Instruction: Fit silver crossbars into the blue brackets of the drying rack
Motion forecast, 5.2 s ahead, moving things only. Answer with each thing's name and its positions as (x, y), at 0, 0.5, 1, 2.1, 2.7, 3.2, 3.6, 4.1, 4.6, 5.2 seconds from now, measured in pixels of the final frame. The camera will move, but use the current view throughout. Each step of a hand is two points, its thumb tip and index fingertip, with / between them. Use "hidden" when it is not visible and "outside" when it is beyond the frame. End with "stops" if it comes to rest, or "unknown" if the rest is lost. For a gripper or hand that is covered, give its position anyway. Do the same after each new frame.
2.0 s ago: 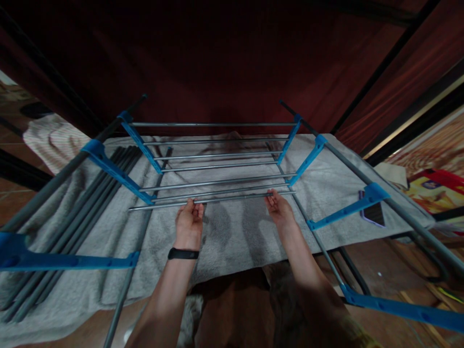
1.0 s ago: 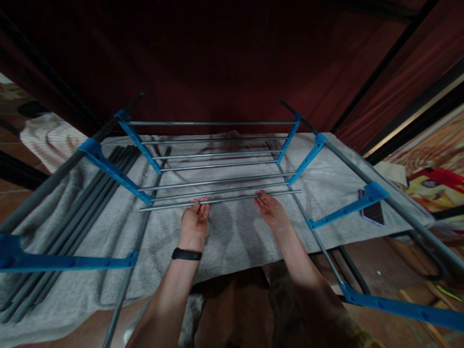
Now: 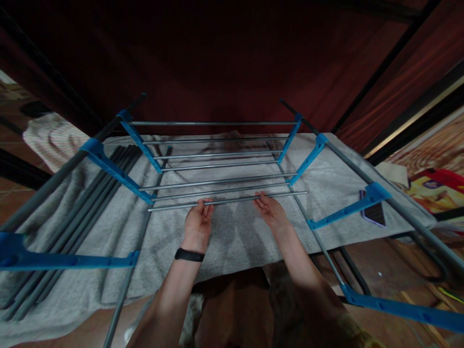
silver metal crossbar: (228, 200) (231, 199) (234, 199) (232, 199) (218, 201) (215, 201) (215, 201) (210, 201) (201, 201) (201, 201)
left hand: (203, 203)/(202, 200) (194, 203)/(194, 201) (180, 203)/(179, 201) (206, 203)/(206, 201) (206, 202)/(204, 201) (208, 202)/(206, 200) (211, 202)/(208, 201) (207, 200)/(204, 203) (199, 199)/(197, 202) (198, 197)/(198, 202)
right hand: (261, 196)/(264, 195) (263, 198)/(267, 194) (266, 198)/(270, 193) (263, 193)/(265, 193) (262, 195)/(263, 192) (262, 193)/(264, 192) (262, 193)/(263, 192) (262, 193)/(263, 192) (270, 191)/(271, 191) (279, 189)/(277, 190)

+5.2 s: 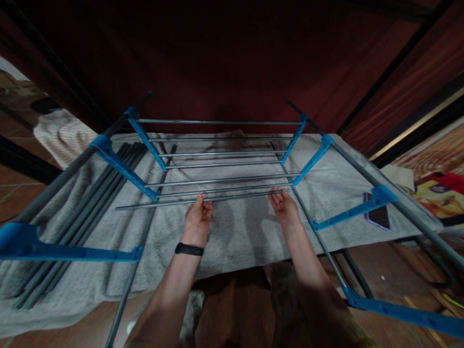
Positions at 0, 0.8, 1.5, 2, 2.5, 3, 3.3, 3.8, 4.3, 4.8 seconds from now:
silver metal crossbar: (204, 199) (210, 201) (215, 199) (214, 204) (221, 201) (226, 201) (228, 199) (232, 194) (232, 191) (232, 190)
left hand: (202, 195)/(202, 200) (220, 197)/(220, 199) (233, 201)/(235, 200) (227, 206)/(232, 199) (226, 207)/(232, 200) (225, 206)/(231, 199) (221, 204)/(226, 198) (204, 200)/(207, 194) (188, 194)/(181, 184) (179, 193)/(164, 178)
right hand: (282, 189)/(281, 190) (264, 193)/(265, 192) (266, 192)/(267, 192) (267, 192)/(268, 192) (274, 192)/(275, 191) (280, 190)/(279, 191) (281, 190)/(280, 191) (284, 190)/(283, 191) stops

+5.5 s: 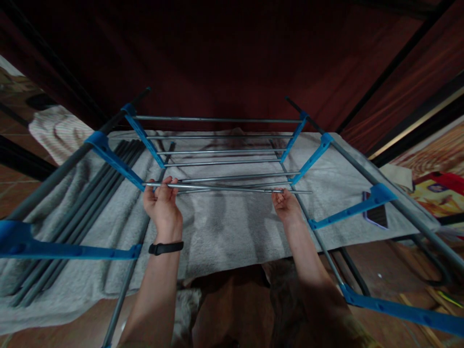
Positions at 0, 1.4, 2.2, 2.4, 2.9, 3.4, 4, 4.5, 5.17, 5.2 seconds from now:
silver metal crossbar: (229, 189) (179, 176) (163, 172) (163, 172) (159, 168) (156, 164) (156, 156) (151, 145) (149, 137) (149, 136)
left hand: (166, 183)/(155, 183) (205, 181)/(201, 175) (199, 180)/(195, 173) (206, 182)/(200, 174) (214, 186)/(206, 175) (215, 185)/(209, 177) (220, 187)/(215, 180) (232, 193)/(227, 184) (238, 198)/(235, 187) (238, 198)/(235, 187)
right hand: (283, 191)/(284, 190) (269, 195)/(272, 193) (264, 197)/(268, 194) (262, 199)/(266, 194) (254, 201)/(256, 198) (249, 202)/(250, 198) (244, 208)/(245, 211) (241, 208)/(242, 210) (239, 208)/(237, 205) (239, 208)/(236, 205)

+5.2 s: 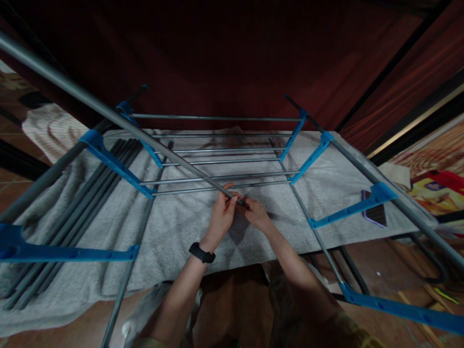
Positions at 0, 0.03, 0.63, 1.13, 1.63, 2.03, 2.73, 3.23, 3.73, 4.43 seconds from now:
silver metal crossbar: (145, 136) (145, 134) (147, 113) (160, 107) (171, 107) (221, 100) (303, 123) (261, 155) (249, 174) (240, 187)
left hand: (237, 197)/(234, 187) (237, 198)/(234, 187) (237, 202)/(235, 188) (236, 202)/(233, 187) (236, 204)/(235, 187) (224, 201)/(227, 191) (193, 210)/(201, 203) (186, 208)/(191, 206) (184, 206)/(186, 204) (178, 210)/(180, 207)
right hand: (238, 208)/(236, 204) (238, 208)/(236, 204) (236, 210)/(233, 209) (234, 211)/(231, 208) (235, 210)/(231, 207) (245, 201)/(241, 195) (260, 190)/(259, 185) (262, 188)/(262, 182) (265, 186)/(263, 180) (265, 184)/(265, 179)

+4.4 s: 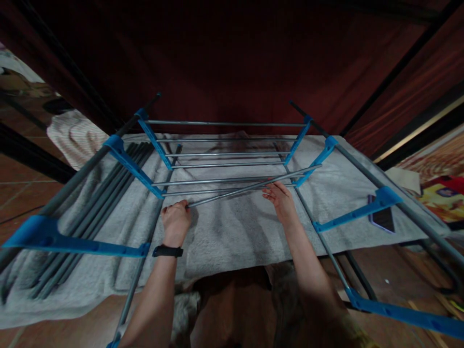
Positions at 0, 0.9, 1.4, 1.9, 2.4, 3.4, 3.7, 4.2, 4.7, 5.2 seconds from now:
silver metal crossbar: (245, 189) (239, 196) (236, 197) (234, 198) (229, 199) (225, 195) (227, 193) (227, 193) (230, 194) (230, 194)
left hand: (187, 210)/(188, 208) (186, 210)/(188, 209) (195, 208)/(195, 206) (201, 207)/(201, 204) (198, 204)/(199, 202) (193, 201)/(190, 198) (195, 200)/(195, 193) (193, 194)/(191, 195) (171, 194)/(175, 193) (162, 198)/(167, 194)
right hand: (271, 186)/(270, 182) (275, 186)/(274, 188) (272, 187)/(272, 189) (273, 189)/(273, 190) (284, 192)/(284, 191) (287, 191)/(285, 191) (287, 190)/(285, 190) (288, 189)/(286, 190) (292, 190)/(290, 192) (292, 190)/(290, 192)

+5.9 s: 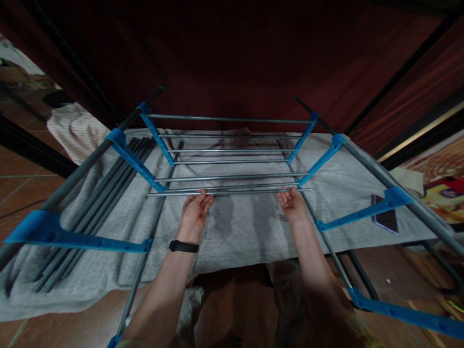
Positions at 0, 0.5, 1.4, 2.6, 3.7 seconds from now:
silver metal crossbar: (230, 192) (224, 192) (220, 193) (220, 193) (206, 180)
left hand: (205, 193)/(202, 194) (208, 195)/(204, 195) (217, 196)/(212, 194) (228, 195)/(224, 194) (241, 188)/(236, 184)
right hand: (292, 188)/(290, 189) (288, 189)/(287, 188) (293, 188)/(293, 189) (299, 194)/(299, 192) (291, 199)/(296, 196)

